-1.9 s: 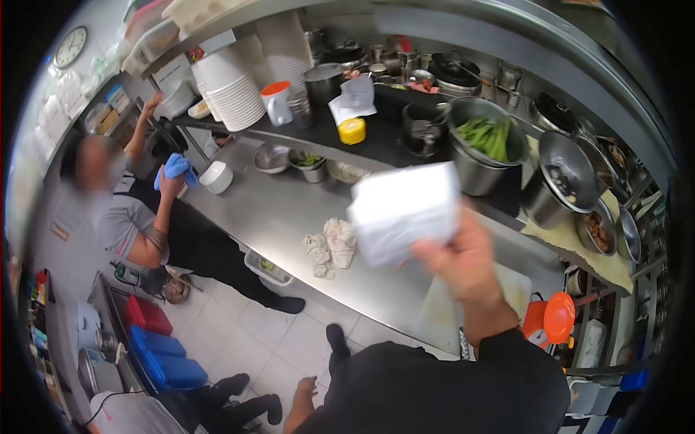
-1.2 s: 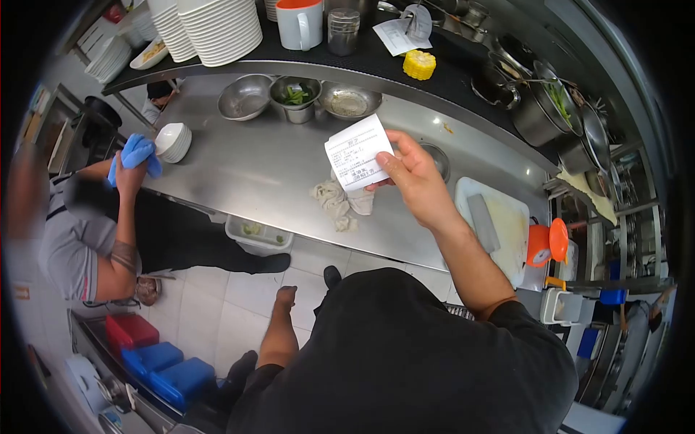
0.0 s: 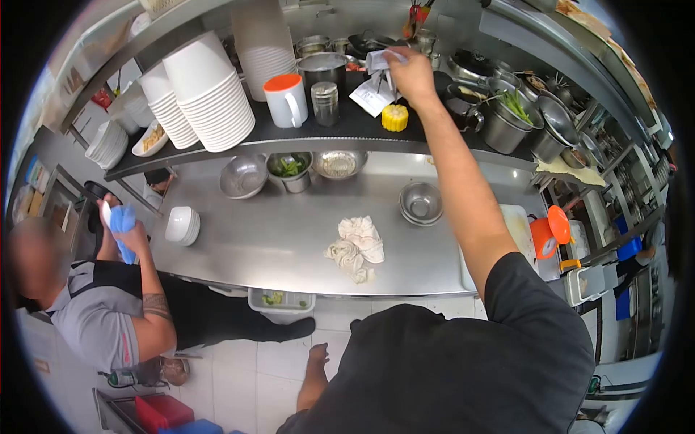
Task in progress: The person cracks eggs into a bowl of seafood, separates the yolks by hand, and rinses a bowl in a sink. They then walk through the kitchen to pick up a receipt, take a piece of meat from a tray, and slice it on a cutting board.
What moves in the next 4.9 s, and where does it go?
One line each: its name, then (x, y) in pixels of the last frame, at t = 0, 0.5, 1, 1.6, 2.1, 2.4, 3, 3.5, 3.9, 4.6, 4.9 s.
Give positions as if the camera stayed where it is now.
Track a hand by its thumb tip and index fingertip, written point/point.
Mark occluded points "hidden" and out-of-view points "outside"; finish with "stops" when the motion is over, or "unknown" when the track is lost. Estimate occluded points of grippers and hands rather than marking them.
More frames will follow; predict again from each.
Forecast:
white paper receipt: (382, 61) (383, 60) (382, 61) (371, 81) (379, 80) stops
crumpled white cloth: (363, 238) (363, 238) (363, 238) (363, 238) (363, 238) (362, 233) (422, 231) stops
left hand: (327, 343)/(325, 344) (329, 345)/(327, 346) (332, 338)/(329, 338) (330, 340)/(328, 341) (334, 314)/(338, 317) (358, 248)/(346, 244) (431, 219)/(422, 205) (604, 147)/(614, 129) unknown
right hand: (384, 53)/(388, 49) (385, 57)/(391, 53) (388, 61)/(389, 58) (378, 81)/(380, 76) (394, 246)/(391, 225) (370, 251)/(360, 235) (519, 225)/(517, 214) unknown

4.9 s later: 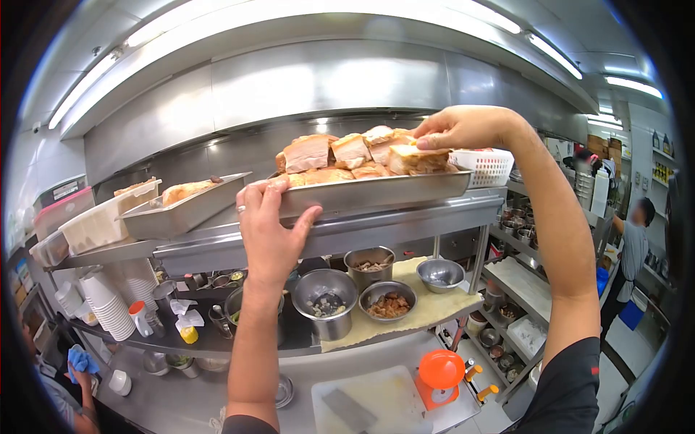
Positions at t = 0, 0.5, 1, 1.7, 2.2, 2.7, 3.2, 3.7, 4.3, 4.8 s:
steel tray of pork belly: (367, 191) (357, 195) (343, 197) (351, 199) (346, 196) (340, 196) (349, 195) (363, 193) (369, 191) (370, 193)
browned pork belly chunk: hidden (310, 141) (310, 141) (308, 142) (322, 114) (306, 140) (312, 139) stops
pale pork belly piece: (379, 136) (379, 136) (379, 136) (379, 136) (379, 136) (379, 136) (379, 136) (382, 136) (384, 114) (388, 138)
right hand: (420, 147)/(419, 137) (315, 133)/(326, 123) (286, 173)/(303, 150) (318, 153)/(311, 142) (321, 128)/(316, 104) (315, 147)/(310, 137) (364, 133)/(384, 128) (369, 131)/(378, 127) (368, 101)/(377, 100) (385, 134)/(386, 130)

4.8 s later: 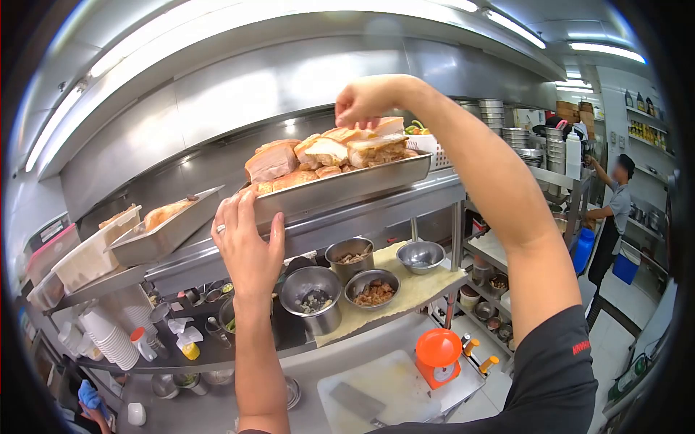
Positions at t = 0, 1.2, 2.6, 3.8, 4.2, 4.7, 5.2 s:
steel tray of pork belly: (335, 189) (330, 214) hidden hidden hidden hidden hidden
golden-skinned pork belly block: (377, 150) (376, 314) (352, 418) stops
steel cleaver: (358, 401) (358, 401) (358, 405) (339, 409) (349, 414) (340, 408) (345, 410)
left hand: (276, 218)/(254, 190) (383, 335)/(374, 313) (355, 429)/(339, 414) (359, 428)/(339, 414) stops
right hand: (342, 131)/(343, 127) (395, 318)/(377, 309) (380, 419)/(384, 416) (364, 420)/(364, 417) (372, 425)/(373, 421) (365, 424)/(365, 418) (370, 425)/(371, 422)

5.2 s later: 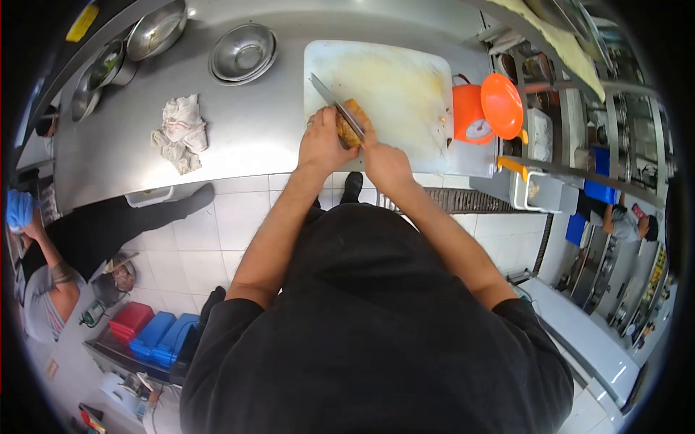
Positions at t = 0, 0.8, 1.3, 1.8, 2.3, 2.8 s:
golden-skinned pork belly block: (350, 124) (351, 139) stops
steel cleaver: (337, 105) (388, 144) (372, 144) (372, 145) (360, 133) (384, 155)
left hand: (354, 148)/(334, 109) (352, 159)/(347, 118) stops
right hand: (373, 152)/(374, 147) (416, 187)/(421, 186) (414, 194)/(412, 185) (414, 196)/(412, 186) (395, 177)/(401, 175) (424, 193)/(425, 190)

